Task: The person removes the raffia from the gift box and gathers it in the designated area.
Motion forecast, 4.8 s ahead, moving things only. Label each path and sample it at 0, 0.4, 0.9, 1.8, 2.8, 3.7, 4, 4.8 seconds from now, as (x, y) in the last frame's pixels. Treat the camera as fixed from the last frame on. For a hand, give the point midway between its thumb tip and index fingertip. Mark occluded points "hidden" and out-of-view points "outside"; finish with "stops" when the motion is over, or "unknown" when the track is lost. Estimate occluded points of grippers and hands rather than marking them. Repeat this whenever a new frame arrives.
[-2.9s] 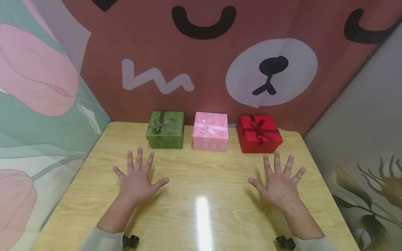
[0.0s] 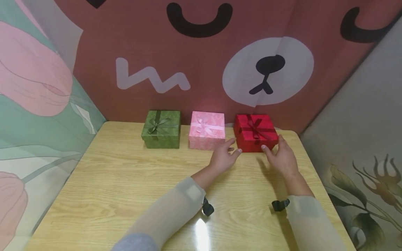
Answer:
red gift box lid with ribbon bow: (257, 128) (257, 128) (257, 128) (257, 131) (255, 141) (252, 152) (250, 156) (241, 162)
red gift box base: (255, 148) (255, 148) (256, 147) (256, 151) (253, 162) (249, 174) (246, 179) (238, 186)
left hand: (241, 144) (244, 139) (246, 135) (245, 137) (241, 146) (237, 158) (234, 162) (224, 169)
right hand: (274, 140) (274, 138) (275, 137) (275, 142) (274, 154) (270, 168) (268, 173) (261, 180)

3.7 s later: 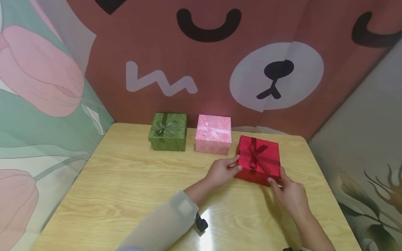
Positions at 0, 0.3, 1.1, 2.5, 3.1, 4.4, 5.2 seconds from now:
red gift box lid with ribbon bow: (259, 157) (256, 161) (247, 167) (223, 172) (213, 168) (212, 160) (206, 154)
red gift box base: (255, 179) (252, 184) (244, 190) (221, 197) (211, 192) (214, 170) (214, 170)
left hand: (243, 162) (240, 166) (230, 173) (205, 183) (196, 182) (192, 173) (183, 167)
right hand: (277, 173) (275, 178) (268, 185) (244, 192) (235, 185) (235, 178) (232, 172)

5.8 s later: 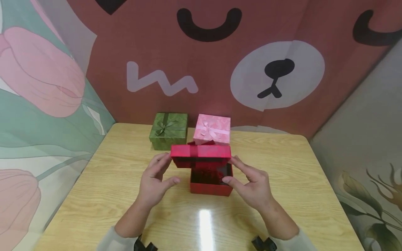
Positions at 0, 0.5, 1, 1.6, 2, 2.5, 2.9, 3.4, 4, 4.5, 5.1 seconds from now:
red gift box lid with ribbon bow: (201, 153) (193, 161) (181, 162) (173, 163) (166, 165) (152, 165) (144, 166) (140, 169) (141, 169) (141, 168) (136, 166)
left hand: (177, 167) (170, 164) (158, 166) (150, 173) (143, 176) (131, 179) (122, 180) (120, 182) (121, 180) (121, 178) (117, 175)
right hand: (230, 171) (220, 173) (206, 181) (194, 185) (187, 183) (177, 184) (167, 184) (160, 182) (156, 179) (156, 178) (150, 176)

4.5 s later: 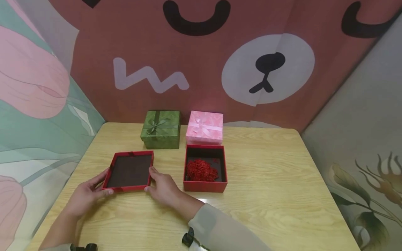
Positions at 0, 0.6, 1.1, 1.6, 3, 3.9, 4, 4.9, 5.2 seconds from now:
left hand: (113, 179) (108, 177) (107, 174) (104, 173) (137, 163) (168, 165) (170, 166) (188, 168) (189, 169)
right hand: (148, 178) (143, 177) (141, 176) (143, 174) (157, 169) (191, 163) (192, 163) stops

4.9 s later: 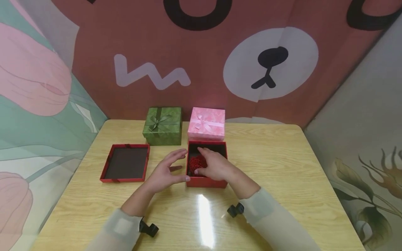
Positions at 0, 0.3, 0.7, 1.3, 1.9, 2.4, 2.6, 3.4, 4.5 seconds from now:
bunch of red raffia: (198, 165) (198, 165) (192, 163) (193, 164) (197, 163) (205, 159) (209, 157) (232, 157) (274, 175)
right hand: (198, 159) (196, 161) (192, 167) (195, 174) (198, 164) (207, 153) (211, 151) (235, 151) (277, 167)

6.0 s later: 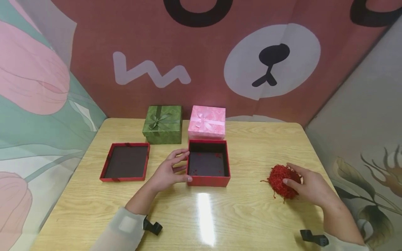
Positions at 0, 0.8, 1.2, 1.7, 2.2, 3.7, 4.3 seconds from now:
red gift box base: (209, 164) (209, 164) (209, 164) (209, 164) (208, 164) (238, 167) (245, 162)
left hand: (192, 165) (192, 166) (192, 165) (192, 165) (193, 166) (223, 166) (231, 160)
right hand: (287, 172) (255, 165) (238, 167) (226, 167) (226, 167) (256, 171) (263, 166)

